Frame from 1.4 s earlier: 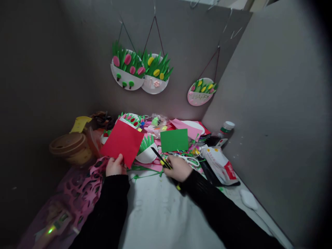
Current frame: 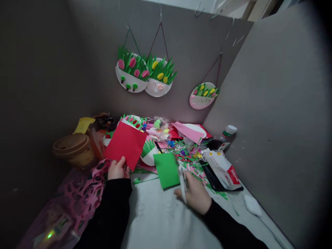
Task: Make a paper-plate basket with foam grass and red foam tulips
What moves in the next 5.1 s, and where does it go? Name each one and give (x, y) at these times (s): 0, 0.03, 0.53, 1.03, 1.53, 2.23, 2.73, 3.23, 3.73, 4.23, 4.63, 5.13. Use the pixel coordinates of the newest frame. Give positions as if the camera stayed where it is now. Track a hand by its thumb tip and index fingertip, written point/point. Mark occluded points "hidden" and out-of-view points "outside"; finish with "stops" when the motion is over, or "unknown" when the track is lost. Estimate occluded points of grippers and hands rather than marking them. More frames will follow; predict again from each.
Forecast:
red foam sheet: (126, 145) (125, 145) (121, 145) (150, 153) (161, 152) (164, 152) (142, 127) (154, 134) (161, 134) stops
white-handled scissors: (182, 180) (176, 177) (195, 148) (187, 146) (187, 149) (192, 149) (168, 172) (169, 175) (170, 172) stops
green foam sheet: (168, 170) (168, 170) (181, 151) (188, 147) stops
left hand: (127, 157)/(121, 160) (126, 157)/(121, 159) (123, 157)/(118, 158) (141, 157)/(139, 154) (156, 164)/(152, 158) (150, 162)/(149, 166) (143, 141)/(141, 146) (153, 145)/(151, 148) (157, 147)/(154, 151) (156, 146)/(154, 150) (155, 146)/(152, 150) (153, 145)/(151, 150)
right hand: (178, 186)/(179, 176) (176, 189)/(175, 176) (193, 155)/(194, 152) (179, 156)/(180, 155) (177, 160)/(181, 158) (181, 159)/(184, 158) (169, 188)/(167, 186) (169, 194)/(167, 188) (173, 192)/(168, 186) stops

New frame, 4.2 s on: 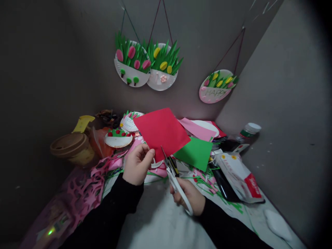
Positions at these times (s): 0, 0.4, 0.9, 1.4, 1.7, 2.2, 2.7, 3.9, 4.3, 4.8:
red foam sheet: (161, 133) (162, 132) (162, 133) (163, 133) (162, 133) (162, 134) (164, 137) (161, 140) (161, 141) (165, 141)

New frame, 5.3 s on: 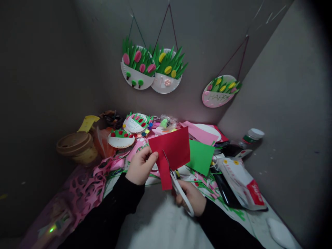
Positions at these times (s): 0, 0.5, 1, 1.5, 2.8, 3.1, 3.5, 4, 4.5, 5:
red foam sheet: (172, 148) (174, 150) (168, 151) (176, 153) (165, 156) (163, 161) (185, 155) (194, 172) stops
white-handled scissors: (174, 178) (174, 177) (173, 178) (174, 178) (194, 162) (191, 161) (213, 152) (188, 152) (167, 157) (171, 157)
red foam strip: hidden hidden hidden hidden (154, 157) (150, 150) (149, 152) (154, 159) (160, 173) (156, 169)
left hand: (159, 152)/(158, 159) (159, 154)/(159, 160) (157, 153)/(156, 159) (159, 156)/(159, 161) (149, 148)/(147, 152) (153, 152)/(151, 155) (145, 145)/(144, 147) (145, 155)/(143, 163) (154, 172)/(155, 165) (151, 168)/(151, 174)
right hand: (177, 201)/(174, 195) (178, 200)/(175, 196) (179, 201)/(176, 196) (178, 201)/(176, 195) (188, 170)/(184, 173) (175, 174)/(179, 167) (202, 163)/(206, 160) (170, 167)/(177, 163) (166, 173)/(168, 167) (164, 171)/(167, 166)

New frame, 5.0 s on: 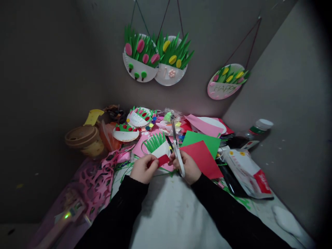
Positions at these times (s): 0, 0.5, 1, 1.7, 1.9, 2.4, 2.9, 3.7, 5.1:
white-handled scissors: (177, 148) (186, 145) (163, 166) (160, 174) stops
red foam strip: (163, 160) (157, 148) (130, 148) (126, 154) (127, 156) (127, 154) (128, 148) (129, 143) (133, 137)
left hand: (158, 160)/(158, 165) (169, 168)/(168, 171) (150, 152)/(148, 156) (150, 154)/(151, 158) (150, 154)/(151, 162) (150, 154)/(149, 165) (148, 153)/(146, 160) (145, 152)/(144, 157) (142, 150)/(141, 155)
right hand: (171, 162)/(173, 157) (173, 159)/(178, 155) (165, 181)/(160, 182) (158, 194)/(156, 186) (157, 192)/(156, 186) (155, 192)/(156, 188) (158, 194)/(157, 188) (163, 195)/(160, 189) (166, 195)/(162, 191)

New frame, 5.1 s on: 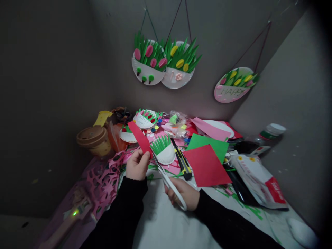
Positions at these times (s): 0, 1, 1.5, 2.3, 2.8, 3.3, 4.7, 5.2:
red foam strip: (140, 138) (144, 136) (145, 136) (152, 136) (157, 139) (160, 141) (163, 153) (163, 155)
right hand: (171, 198)/(168, 194) (171, 196)/(169, 194) (172, 198)/(169, 193) (174, 196)/(171, 193) (175, 196)/(172, 194) (175, 197)/(171, 193) (177, 197)/(174, 194) (178, 197)/(174, 193)

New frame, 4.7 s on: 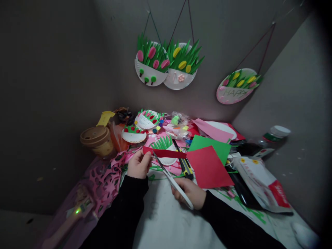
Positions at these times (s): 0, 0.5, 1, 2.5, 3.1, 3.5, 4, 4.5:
red foam strip: (165, 154) (165, 156) (165, 157) (164, 161) (163, 161) (161, 162) stops
left hand: (151, 151)/(150, 156) (150, 151)/(150, 157) (151, 152)/(151, 157) (154, 155)/(152, 163) stops

